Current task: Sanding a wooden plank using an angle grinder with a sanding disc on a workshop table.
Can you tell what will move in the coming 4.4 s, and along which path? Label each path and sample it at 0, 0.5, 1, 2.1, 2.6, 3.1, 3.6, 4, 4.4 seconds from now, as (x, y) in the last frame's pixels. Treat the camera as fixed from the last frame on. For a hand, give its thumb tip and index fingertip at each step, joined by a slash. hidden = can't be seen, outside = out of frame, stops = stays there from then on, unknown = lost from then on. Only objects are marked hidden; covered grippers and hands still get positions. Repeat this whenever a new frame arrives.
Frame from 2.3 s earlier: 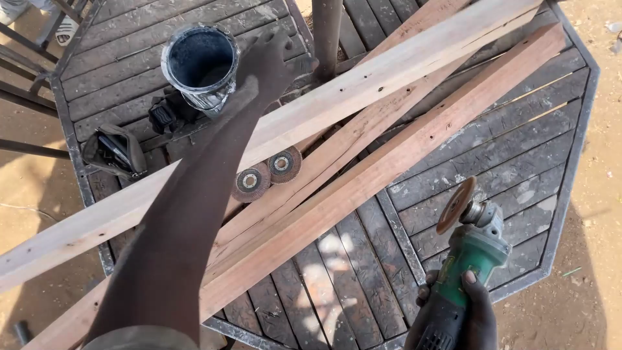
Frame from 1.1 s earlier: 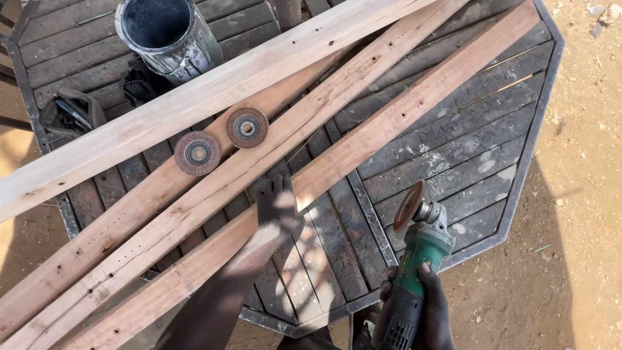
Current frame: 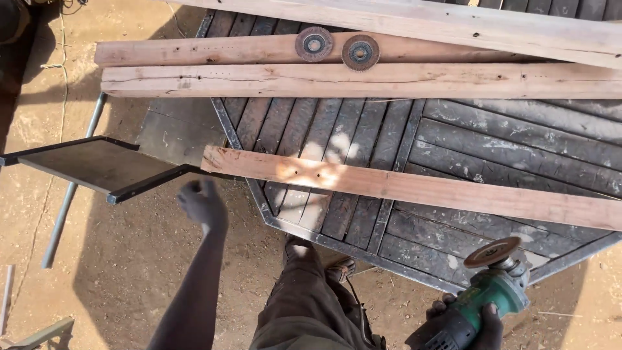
green angle grinder: (481, 299) (353, 232) (288, 220) (289, 200) (210, 179) (290, 192) (194, 182) (278, 195) (277, 197)
metal-framed wooden chair: (141, 151) (123, 152) (97, 143) (130, 161) stops
left hand: (206, 181)/(198, 182) (114, 191)/(113, 189) (37, 169)/(43, 164) (263, 208)/(288, 231) (191, 195)/(230, 212) (272, 196)/(291, 228) (178, 197)/(217, 214) (257, 203)/(277, 231) (257, 205)/(272, 235)
right hand: (490, 304)/(463, 294) (345, 240)/(345, 238) (275, 228)/(291, 222) (260, 207)/(291, 207) (183, 196)/(224, 183) (268, 197)/(279, 208) (173, 197)/(210, 187) (259, 208)/(284, 207) (253, 208)/(277, 212)

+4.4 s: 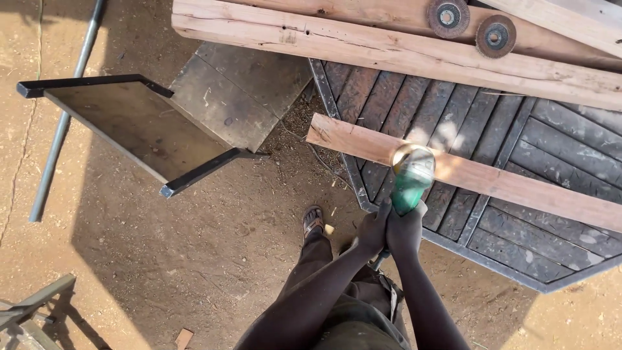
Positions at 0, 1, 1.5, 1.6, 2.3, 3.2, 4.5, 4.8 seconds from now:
green angle grinder: (409, 190) (419, 185) (334, 164) (359, 169) (344, 167) (442, 195) (489, 233) (441, 227)
reddish wooden plank: (498, 184) (498, 184) (498, 184) (498, 184) (498, 184) (506, 181) (520, 216) (522, 219)
left hand: (386, 196)/(389, 225) (400, 191)/(400, 222) (331, 175)/(344, 194) (342, 181)/(362, 198) (325, 182)/(348, 201) (301, 91)/(316, 98) (282, 148)/(301, 157) (282, 158)/(300, 162)
right hand: (388, 200)/(405, 204) (398, 193)/(419, 200) (318, 184)/(347, 173) (341, 186)/(367, 179) (324, 185)/(353, 175) (420, 204)/(442, 202) (469, 242)/(492, 243) (432, 247)/(452, 234)

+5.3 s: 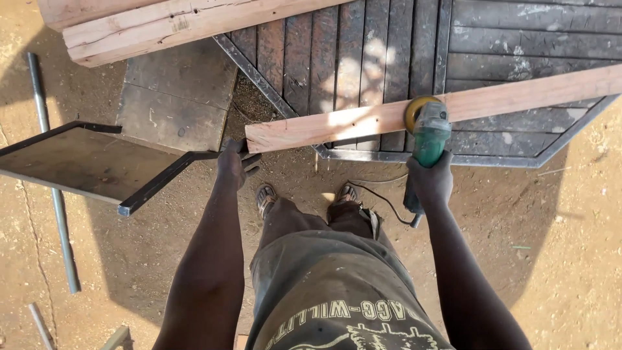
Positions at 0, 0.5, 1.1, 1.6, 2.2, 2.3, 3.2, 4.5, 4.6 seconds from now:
green angle grinder: (429, 144) (296, 166) (301, 145) (368, 144) (362, 138) (388, 140) (369, 131) (447, 127) (489, 122)
reddish wooden plank: (466, 105) (438, 109) (434, 111) (438, 112) (438, 109) (445, 110) (445, 110) (472, 100) (462, 102)
left hand: (234, 141)/(248, 141) (223, 136)/(250, 139) (221, 136)/(251, 138) (222, 135)/(251, 139) (212, 136)/(248, 140) (234, 138)/(242, 156) (190, 213)/(242, 197) (299, 146)/(291, 122) (298, 145)/(293, 121)
right hand: (408, 160)/(434, 155) (288, 191)/(313, 175) (292, 169)/(316, 157) (347, 155)/(374, 153) (341, 156)/(363, 157) (363, 151)/(393, 152) (355, 147)/(379, 146) (429, 144)/(454, 136) (468, 136)/(495, 132)

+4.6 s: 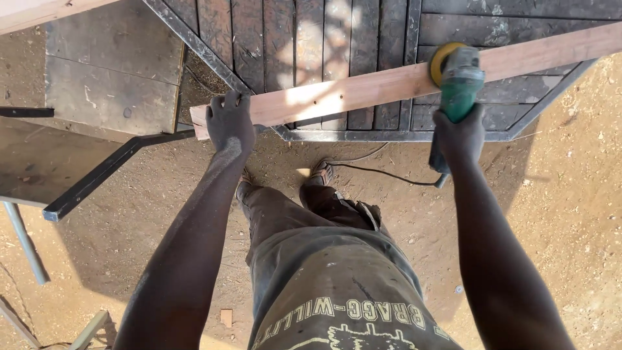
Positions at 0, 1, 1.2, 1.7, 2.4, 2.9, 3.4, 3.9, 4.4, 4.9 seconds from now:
green angle grinder: (457, 97) (485, 116) (449, 119) (429, 129) (369, 116) (486, 90) (403, 110) (431, 109) (437, 107) (361, 119)
reddish wooden plank: (428, 78) (447, 80) (444, 82) (445, 77) (448, 75) (442, 75) (448, 72) (448, 73) (424, 80) (397, 88)
left hand: (255, 126)/(247, 98) (253, 128)/(244, 104) (255, 129)/(244, 103) (256, 129)/(243, 100) (256, 127)/(243, 99) (254, 128)/(245, 102) (257, 129)/(246, 100) (258, 128)/(243, 100) (254, 127)/(243, 98) (224, 106)/(185, 83)
right hand: (435, 114)/(463, 109) (464, 131)/(491, 127) (429, 140)/(455, 133) (416, 151)/(437, 144) (374, 143)/(392, 120) (463, 106)/(492, 102) (394, 137)/(417, 119) (411, 132)/(439, 126) (418, 128)/(444, 126) (347, 143)/(368, 135)

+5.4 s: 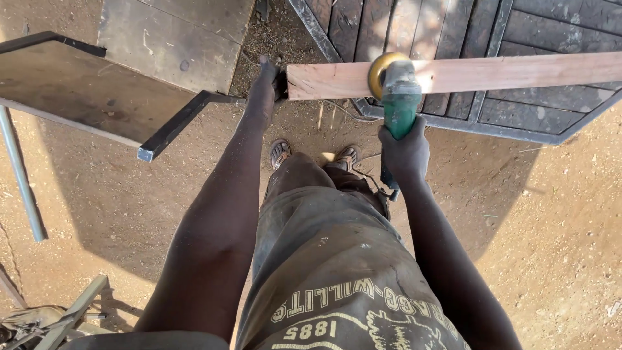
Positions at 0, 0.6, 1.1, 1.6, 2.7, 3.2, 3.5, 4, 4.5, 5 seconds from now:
green angle grinder: (399, 107) (341, 107) (327, 106) (326, 117) (393, 103) (367, 102) (442, 93) outside outside outside
reddish wooden plank: (486, 74) (473, 75) (476, 74) (481, 74) (483, 71) (513, 71) (518, 74) (567, 66) stops
left hand: (266, 60)/(285, 65) (233, 54)/(275, 77) (236, 59)/(276, 78) (236, 61)/(273, 79) (285, 73)/(283, 70) (280, 81)/(283, 68) (293, 67)/(283, 70) (512, 46)/(498, 33) (528, 34)/(510, 43) (505, 38)/(496, 47)
right hand: (383, 128)/(406, 127) (327, 133)/(355, 120) (316, 132)/(344, 116) (318, 145)/(342, 128) (375, 125)/(401, 119) (359, 130)/(385, 111) (427, 118)/(451, 105) (610, 108)/outside (608, 94)/outside outside

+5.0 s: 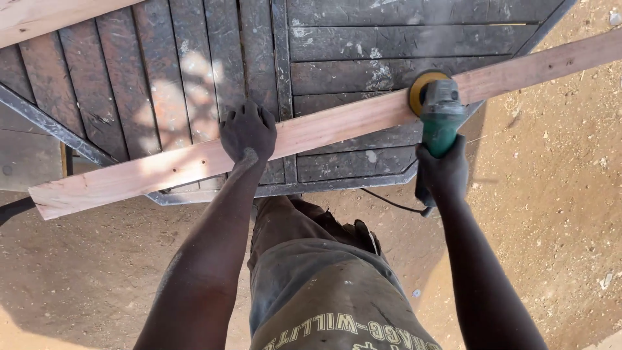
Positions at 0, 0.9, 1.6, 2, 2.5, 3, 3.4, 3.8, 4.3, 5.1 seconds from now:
green angle grinder: (438, 126) (446, 159) (379, 166) (377, 156) (297, 184) (435, 147) (540, 126) (537, 107) (470, 118) (440, 116)
reddish wooden plank: (345, 122) (346, 122) (339, 123) (336, 121) (335, 123) (355, 118) (377, 113) (376, 110) (369, 116) (369, 115)
left hand: (262, 108)/(257, 118) (262, 108)/(261, 117) (240, 102)/(238, 96) (208, 112)/(208, 110) (135, 152)/(132, 158) (288, 103)/(279, 101) (301, 93)/(290, 107) (297, 92)/(289, 105) (301, 94)/(295, 106) (300, 93)/(295, 105)
right hand: (416, 149)/(447, 141) (427, 177)/(454, 171) (366, 192)/(391, 176) (364, 179)/(390, 168) (297, 216)/(317, 188) (425, 172)/(448, 157) (523, 146)/(547, 137) (517, 127)/(541, 121) (464, 147)/(484, 127) (441, 145)/(458, 120)

